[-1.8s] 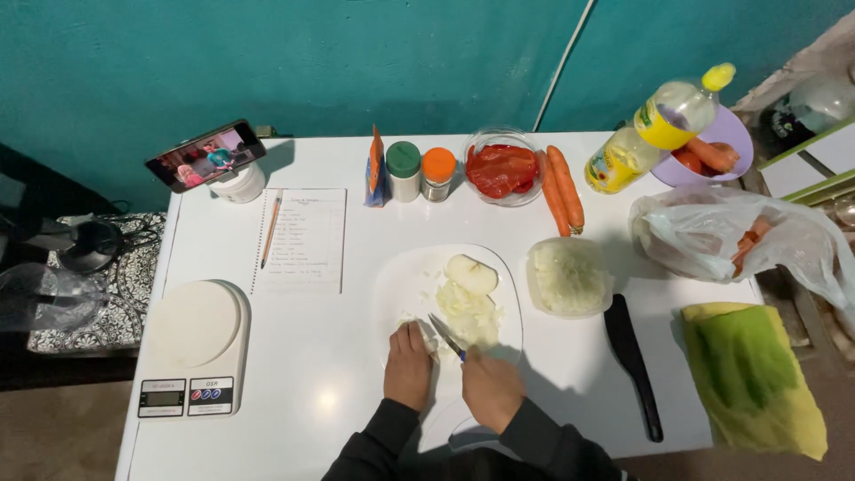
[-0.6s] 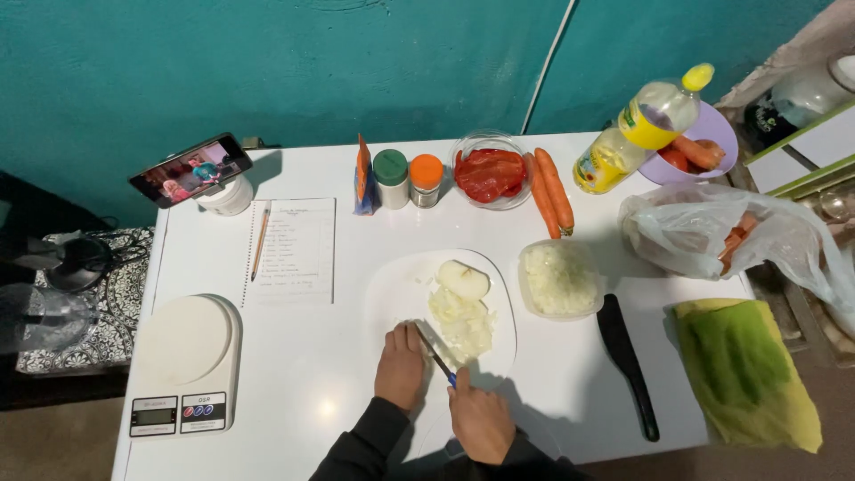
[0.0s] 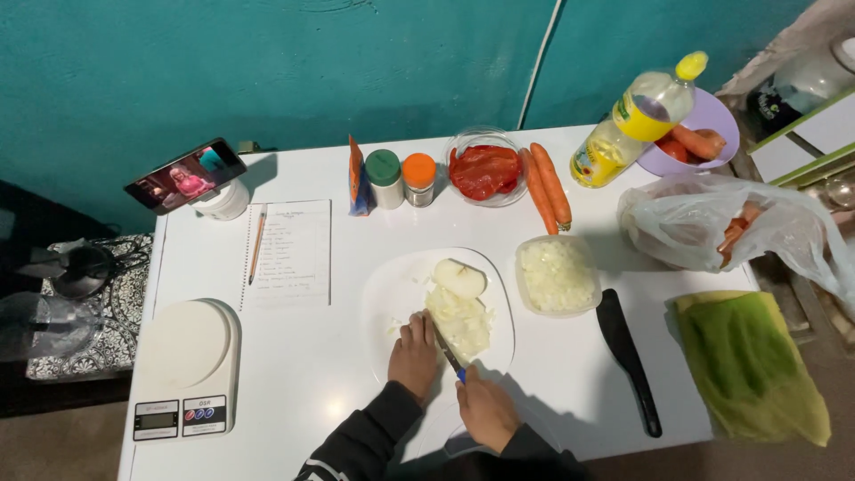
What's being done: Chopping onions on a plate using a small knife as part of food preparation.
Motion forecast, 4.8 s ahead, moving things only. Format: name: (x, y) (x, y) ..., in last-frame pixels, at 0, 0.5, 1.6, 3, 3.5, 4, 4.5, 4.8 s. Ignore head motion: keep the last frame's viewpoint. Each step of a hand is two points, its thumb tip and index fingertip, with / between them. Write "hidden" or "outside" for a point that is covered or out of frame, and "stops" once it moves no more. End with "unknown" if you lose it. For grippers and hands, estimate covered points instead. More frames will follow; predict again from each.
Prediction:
small blue-handled knife: (452, 358) (445, 361) (461, 354) (438, 350) (447, 350) (440, 353) (431, 349) (429, 346)
sliced onion piece: (418, 321) (414, 325) (415, 325) (409, 327) (410, 329) (411, 331) stops
left hand: (425, 345)/(420, 310) (425, 358)/(416, 321) (427, 351)/(409, 317) (429, 352)/(410, 327) (426, 353)/(395, 320) (419, 351)/(401, 319) stops
right hand: (458, 384)/(470, 381) (449, 387)/(463, 371) (479, 390)/(484, 361) (450, 376)/(452, 357) (470, 384)/(472, 369) (452, 382)/(463, 368) (443, 382)/(451, 367) (444, 384)/(449, 366)

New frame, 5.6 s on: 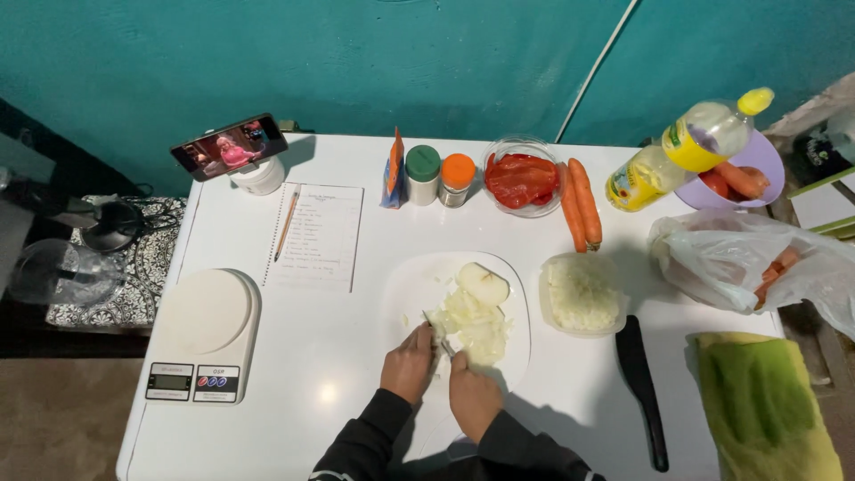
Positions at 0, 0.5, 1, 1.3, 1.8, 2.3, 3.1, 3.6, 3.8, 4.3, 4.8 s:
small blue-handled knife: (446, 346) (469, 367) (460, 360) (462, 356) (445, 365) (450, 359) (449, 351) (447, 346) (459, 361) (438, 345) (459, 363)
sliced onion piece: (434, 335) (435, 339) (429, 340) (426, 349) (415, 350) (425, 343) (432, 336) (430, 334) (426, 332) (419, 330) (417, 331)
left hand: (433, 350)/(426, 325) (427, 348)/(425, 327) (428, 349)/(423, 326) (422, 375)/(427, 328) (420, 364)/(416, 346) (426, 353)/(422, 344) (439, 340)/(429, 338) (436, 339)/(430, 336) (433, 334)/(423, 329) (423, 342)/(421, 337) (427, 339)/(418, 336)
right hand: (460, 376)/(463, 367) (493, 401)/(496, 387) (480, 390)/(483, 383) (479, 387)/(483, 371) (453, 395)/(465, 385) (469, 395)/(472, 371) (462, 387)/(466, 374) (461, 377)/(464, 368) (481, 397)/(483, 384) (457, 382)/(459, 358) (484, 401)/(485, 388)

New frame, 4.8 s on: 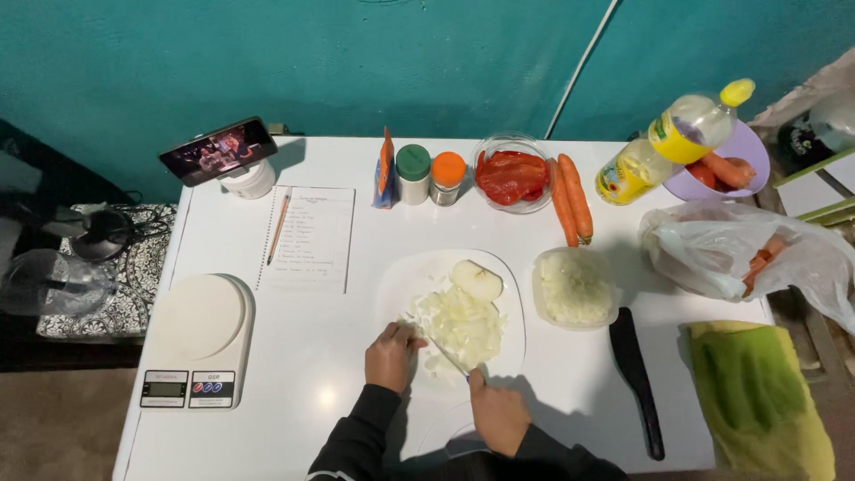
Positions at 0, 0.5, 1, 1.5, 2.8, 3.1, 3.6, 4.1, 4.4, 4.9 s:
small blue-handled knife: (454, 362) (425, 339) (460, 355) (425, 343) (459, 370) (463, 364) (479, 356) (485, 366) (490, 355) (474, 364)
left hand: (421, 339)/(412, 336) (422, 340)/(414, 339) (411, 342)/(405, 338) (417, 343)/(409, 345) (418, 354)/(429, 337) (401, 338)/(429, 337) (475, 411)/(490, 369) (456, 390)/(449, 344) (453, 387)/(449, 340) (406, 341)/(436, 340)
right hand: (480, 399)/(481, 386) (446, 370)/(448, 360) (485, 395)/(485, 372) (448, 376)/(449, 367) (472, 395)/(469, 362) (479, 394)/(473, 361) (496, 376)/(497, 359) (498, 384)/(498, 360) (501, 368)/(507, 353) (485, 393)/(484, 371)

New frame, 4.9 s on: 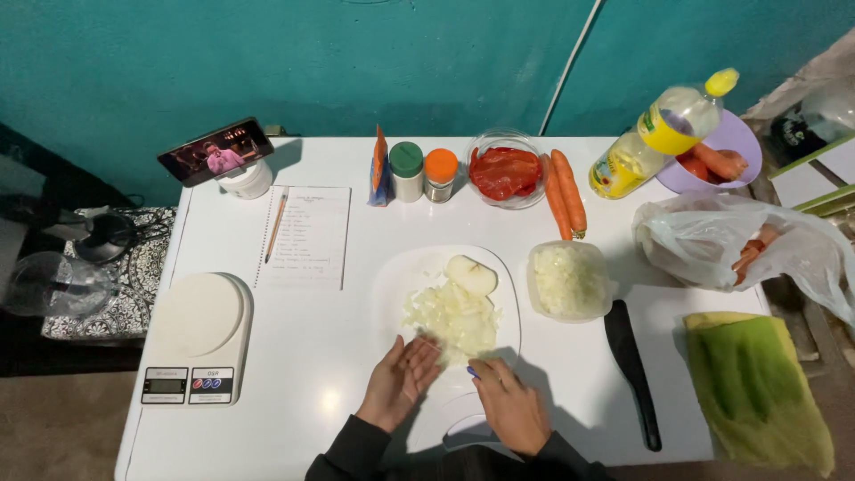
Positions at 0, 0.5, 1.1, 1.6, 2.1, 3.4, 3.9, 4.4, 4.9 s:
small blue-handled knife: (464, 357) (462, 345) (478, 336) (480, 341) (470, 378) (446, 311) (446, 362) (473, 359) (490, 370)
peeled onion half: (472, 274) (472, 274) (472, 274) (472, 274) (486, 279) (379, 347) (401, 331) (422, 314) (418, 336)
pile of chopped onion: (453, 319) (457, 317) (465, 316) (471, 323) (478, 330) (470, 302) stops
left hand: (398, 335)/(428, 335) (407, 337)/(403, 295) (380, 311)/(422, 310) (437, 295)/(436, 272) (500, 294)/(467, 260) (382, 346)/(381, 336) (410, 339)/(396, 319) (441, 329)/(411, 294) (432, 366)/(414, 306)
right hand: (474, 384)/(474, 364) (489, 371)/(468, 347) (489, 361)/(483, 337) (492, 367)/(492, 346) (476, 392)/(477, 376) (449, 339)/(449, 311) (466, 395)/(451, 368) (504, 384)/(484, 363) (521, 389)/(500, 371)

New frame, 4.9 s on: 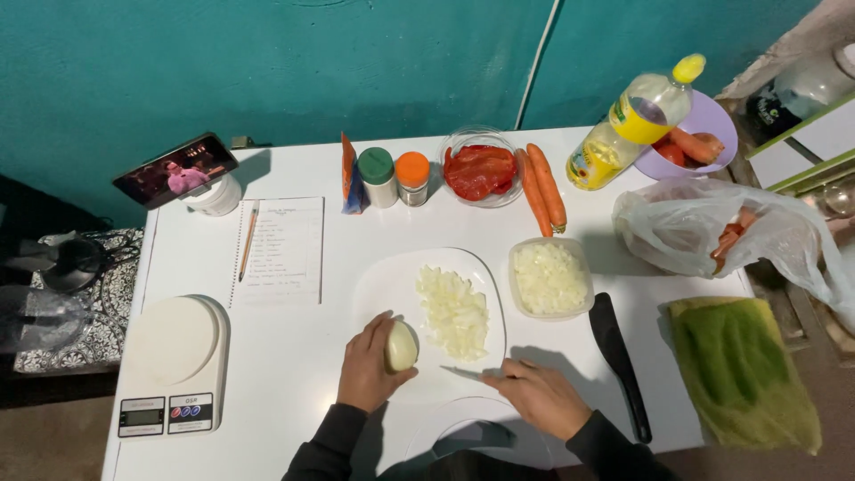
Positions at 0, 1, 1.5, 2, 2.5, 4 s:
small blue-handled knife: (474, 375) (431, 346) (421, 334) (434, 349) (423, 340) (451, 373)
right hand: (507, 392)/(484, 376) (444, 372)/(451, 368) (435, 360)/(441, 357) (451, 381)/(458, 369) (440, 368)/(442, 361) (473, 408)/(477, 382)

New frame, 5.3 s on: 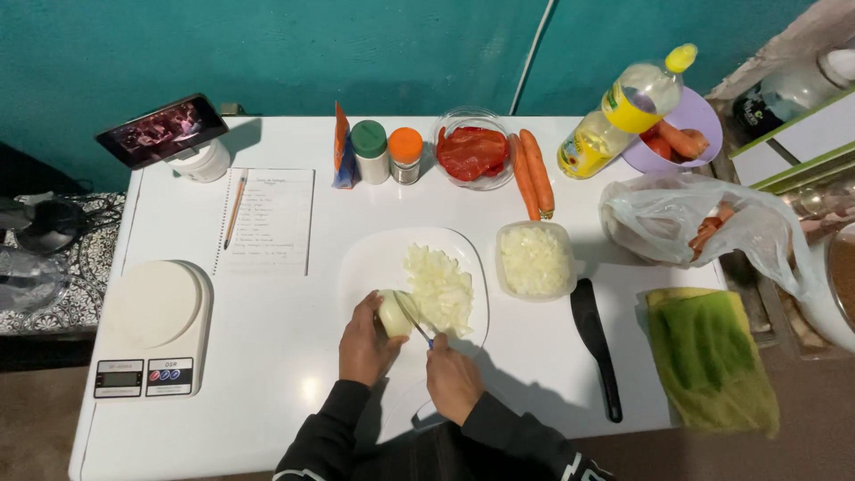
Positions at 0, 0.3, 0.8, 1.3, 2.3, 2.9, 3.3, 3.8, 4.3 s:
small blue-handled knife: (422, 331) (425, 318) (412, 325) (400, 310) (405, 318) (415, 336) (425, 344) (397, 317) (422, 351)
right hand: (428, 355)/(439, 347) (430, 343)/(440, 342) (423, 355)/(432, 344) (411, 342)/(414, 332) (410, 359)/(420, 340) (435, 377)/(441, 361) (443, 382)/(448, 353) (402, 345)/(411, 340) (445, 386)/(449, 367)

